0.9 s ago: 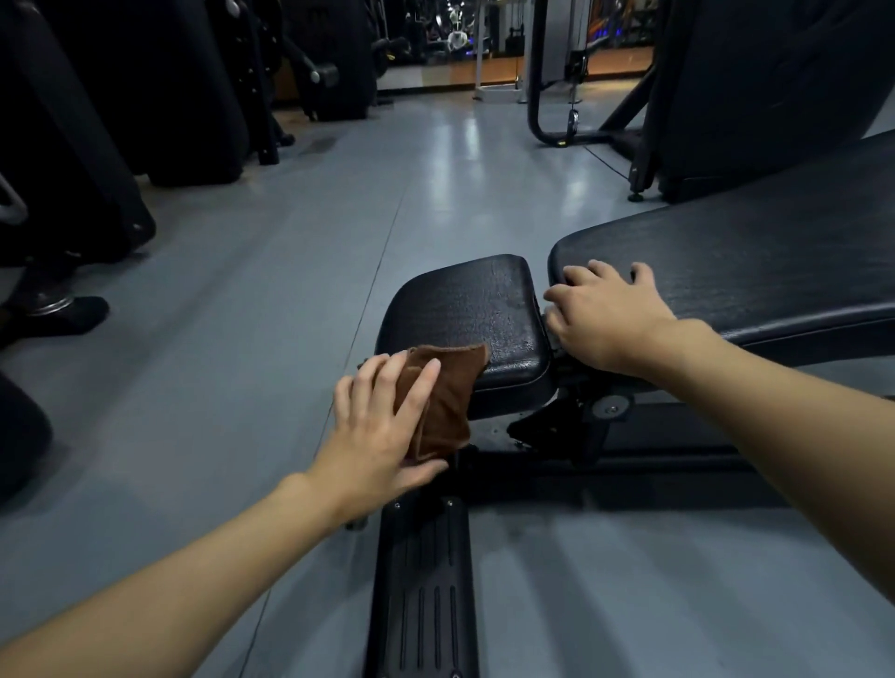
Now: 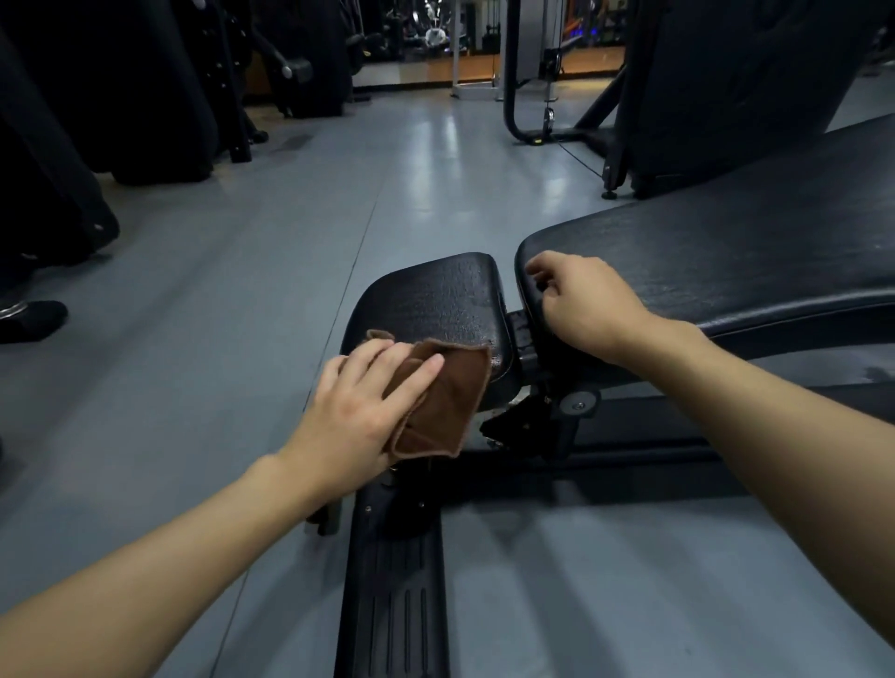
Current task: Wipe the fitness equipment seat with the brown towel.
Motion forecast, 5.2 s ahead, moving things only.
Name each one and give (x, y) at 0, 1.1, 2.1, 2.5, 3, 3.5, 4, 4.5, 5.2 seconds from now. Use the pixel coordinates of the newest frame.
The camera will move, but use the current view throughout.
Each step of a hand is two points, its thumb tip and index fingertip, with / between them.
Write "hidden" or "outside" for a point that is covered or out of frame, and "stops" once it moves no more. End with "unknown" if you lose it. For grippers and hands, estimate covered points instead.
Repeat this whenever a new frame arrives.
brown towel: (438, 396) (410, 282) (631, 251) (630, 216) outside hidden hidden hidden hidden
left hand: (410, 425)/(429, 354) (359, 324)/(378, 280) (520, 298)/(558, 267) (569, 242)/(581, 247) outside unknown
right hand: (558, 285)/(526, 263) (421, 294)/(414, 261) (662, 267)/(642, 236) (653, 220)/(633, 199) outside unknown

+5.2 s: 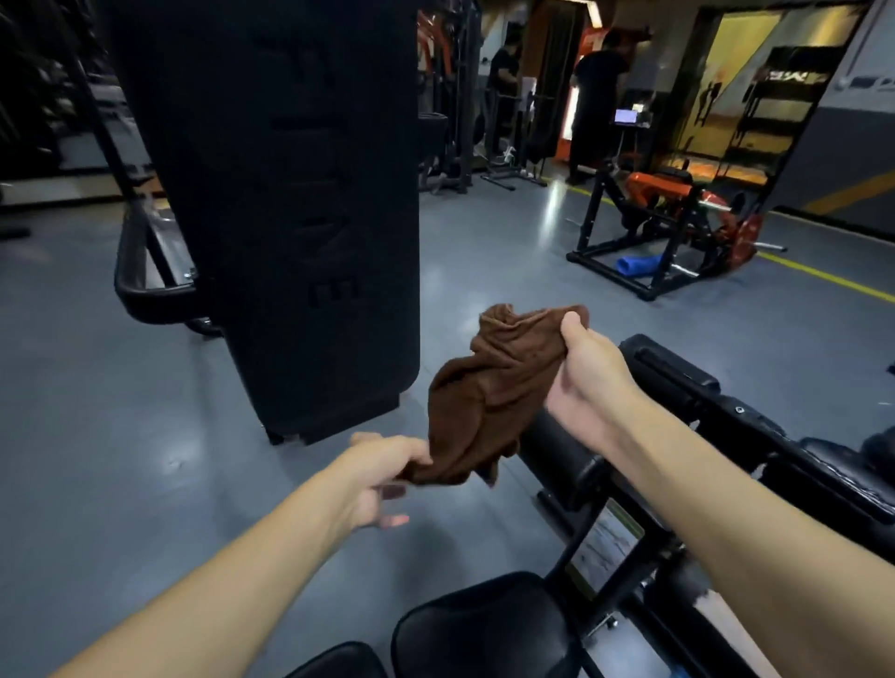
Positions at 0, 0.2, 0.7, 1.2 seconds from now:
brown towel: (489, 391) (524, 373) (515, 382) (510, 410)
left hand: (435, 458)/(415, 444) (496, 395)/(472, 383) (485, 330)/(483, 339) (493, 387)/(491, 378)
right hand: (570, 317)/(527, 326) (559, 295)/(513, 311) (545, 347)/(534, 343) (559, 395)/(561, 393)

